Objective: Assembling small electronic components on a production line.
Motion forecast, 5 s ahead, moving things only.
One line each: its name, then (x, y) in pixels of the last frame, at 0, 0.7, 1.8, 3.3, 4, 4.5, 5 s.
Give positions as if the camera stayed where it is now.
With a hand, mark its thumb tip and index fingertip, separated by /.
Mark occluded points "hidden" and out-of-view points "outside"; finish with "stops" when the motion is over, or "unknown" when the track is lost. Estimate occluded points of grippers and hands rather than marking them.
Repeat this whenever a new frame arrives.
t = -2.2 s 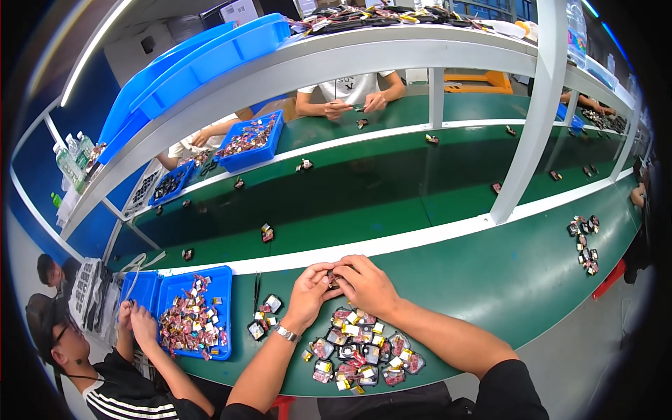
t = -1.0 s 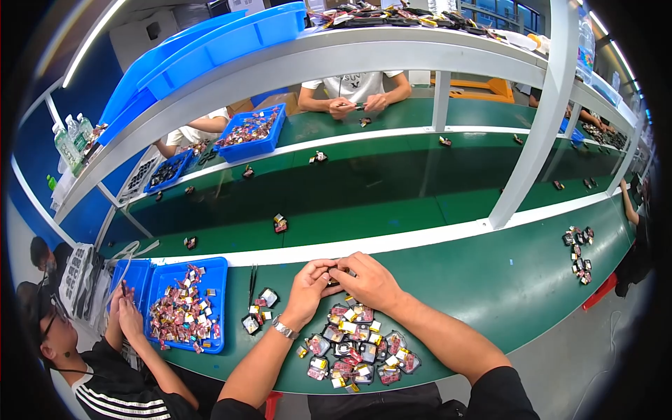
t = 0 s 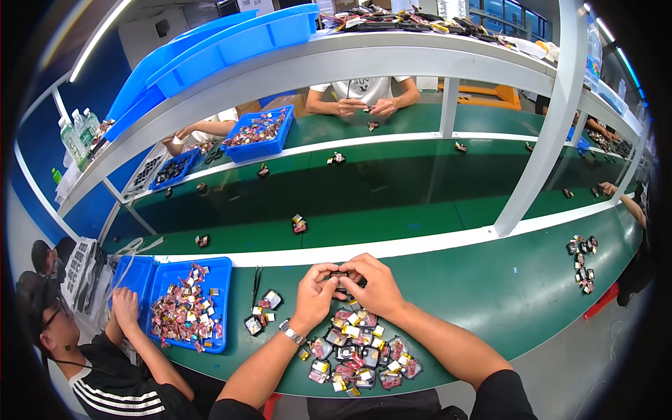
small black electronic module with red board and battery: (340, 279) (337, 280) (357, 266) (413, 207) stops
small black electronic module with red board and battery: (299, 224) (299, 224) (299, 224) (338, 274) stops
left hand: (336, 278)/(337, 268) (332, 278)/(338, 269) (337, 283)/(337, 248) (340, 280)/(338, 256) (336, 280)/(339, 263) stops
right hand: (346, 278)/(344, 269) (344, 281)/(343, 273) (363, 263)/(363, 255) (363, 277)/(364, 250) (350, 280)/(347, 269) stops

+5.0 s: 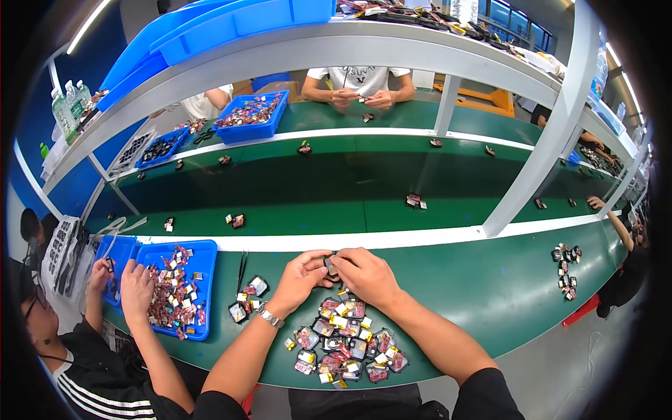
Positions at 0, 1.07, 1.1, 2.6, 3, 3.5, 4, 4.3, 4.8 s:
right hand: (340, 271)/(336, 261) (337, 274)/(336, 269) (337, 275)/(336, 270) (327, 278)/(324, 269) (329, 274)/(325, 265) (335, 270)/(332, 263) (333, 270)/(332, 262) (332, 270)/(333, 264) (339, 264)/(339, 258)

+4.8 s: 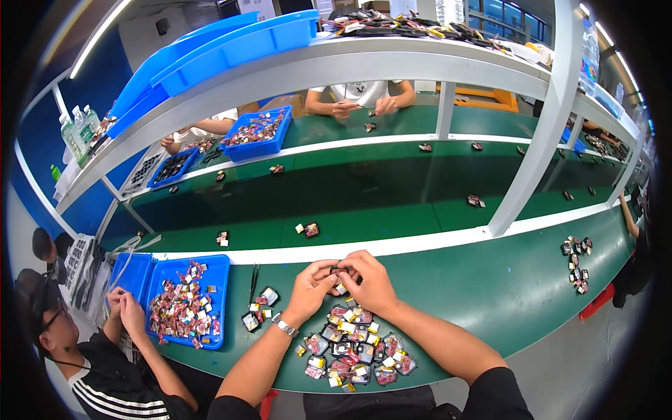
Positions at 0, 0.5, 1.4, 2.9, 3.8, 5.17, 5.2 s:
small black electronic module with red board and battery: (341, 276) (385, 218) (455, 217) stops
small black electronic module with red board and battery: (311, 230) (311, 230) (331, 283) (339, 278) stops
left hand: (334, 276)/(337, 263) (272, 260)/(276, 277) (333, 275)/(339, 269) (334, 278)/(342, 265) (329, 277)/(335, 266) (333, 272)/(337, 266) (333, 273)/(337, 266)
right hand: (344, 272)/(344, 267) (386, 211)/(391, 203) (352, 287)/(341, 259) (344, 283)/(344, 279) (338, 287)/(333, 277) (340, 278)/(340, 270) (340, 277)/(341, 269)

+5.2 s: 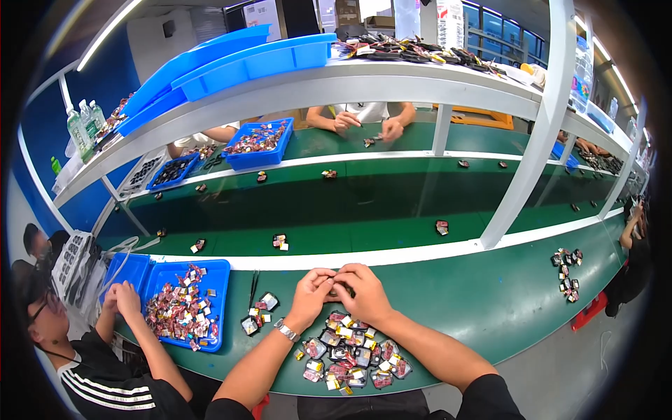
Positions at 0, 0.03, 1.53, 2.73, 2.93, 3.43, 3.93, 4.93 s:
small black electronic module with red board and battery: (338, 288) (338, 289) (391, 226) stops
small black electronic module with red board and battery: (280, 241) (280, 241) (271, 298) (322, 290) (329, 290) (328, 289) (333, 294) (335, 295)
left hand: (331, 280)/(335, 274) (331, 281)/(335, 275) (333, 280)/(337, 279) (335, 294)/(341, 277) (337, 293)/(342, 278) (332, 287)/(338, 277) stops
right hand: (338, 285)/(339, 278) (339, 285)/(340, 277) (352, 292)/(336, 275) (345, 293)/(345, 290) (345, 295)/(346, 292) (341, 296)/(339, 290) stops

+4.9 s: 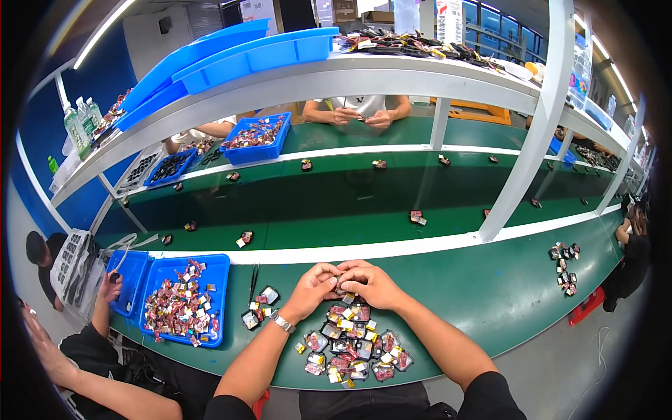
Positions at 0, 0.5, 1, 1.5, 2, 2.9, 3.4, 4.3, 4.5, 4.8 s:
small black electronic module with red board and battery: (340, 286) (342, 279) (341, 281) (342, 279) (338, 280) (332, 277) (338, 277) (351, 223) (340, 210) (372, 222)
small black electronic module with red board and battery: (245, 238) (245, 238) (245, 238) (245, 238) (245, 238) (245, 238) (245, 238) (245, 238) (245, 238) (266, 240)
left hand: (334, 278)/(336, 276) (333, 278)/(337, 274) (331, 278)/(336, 271) (330, 280)/(333, 272) (327, 277)/(327, 271) (330, 276)/(333, 267) (333, 277)/(335, 269) (318, 265)/(319, 258) (312, 263)/(313, 258) (303, 257)/(299, 252)
right hand: (343, 286)/(338, 282) (343, 287)/(342, 281) (341, 287)/(340, 281) (341, 287)/(336, 279) (337, 287)/(333, 278) (342, 281)/(341, 273) (340, 280)/(341, 272) (357, 219)/(361, 215) (337, 217)/(350, 210) (304, 238)/(319, 222)

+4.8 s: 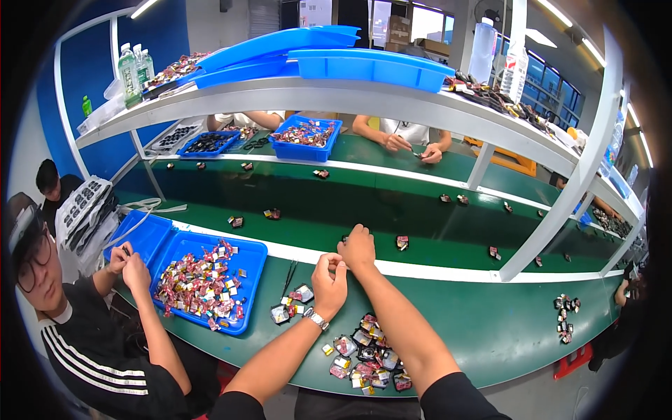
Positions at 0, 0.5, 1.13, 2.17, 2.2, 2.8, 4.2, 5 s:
small black electronic module with red board and battery: (346, 240) (392, 287) (421, 280) (420, 281) (421, 281) (430, 283) stops
left hand: (340, 264)/(337, 259) (361, 279)/(370, 279) (364, 294)/(370, 277) (366, 297)/(373, 279) (367, 297)/(373, 279) (367, 293)/(374, 281) (360, 290)/(367, 280) (357, 288)/(362, 279)
right hand: (337, 246)/(354, 234) (375, 296)/(375, 287) (377, 297)/(376, 287) (376, 297)/(376, 292) (376, 296)/(376, 292) (375, 297)/(375, 294) (369, 297)/(368, 289) (371, 296)/(369, 288)

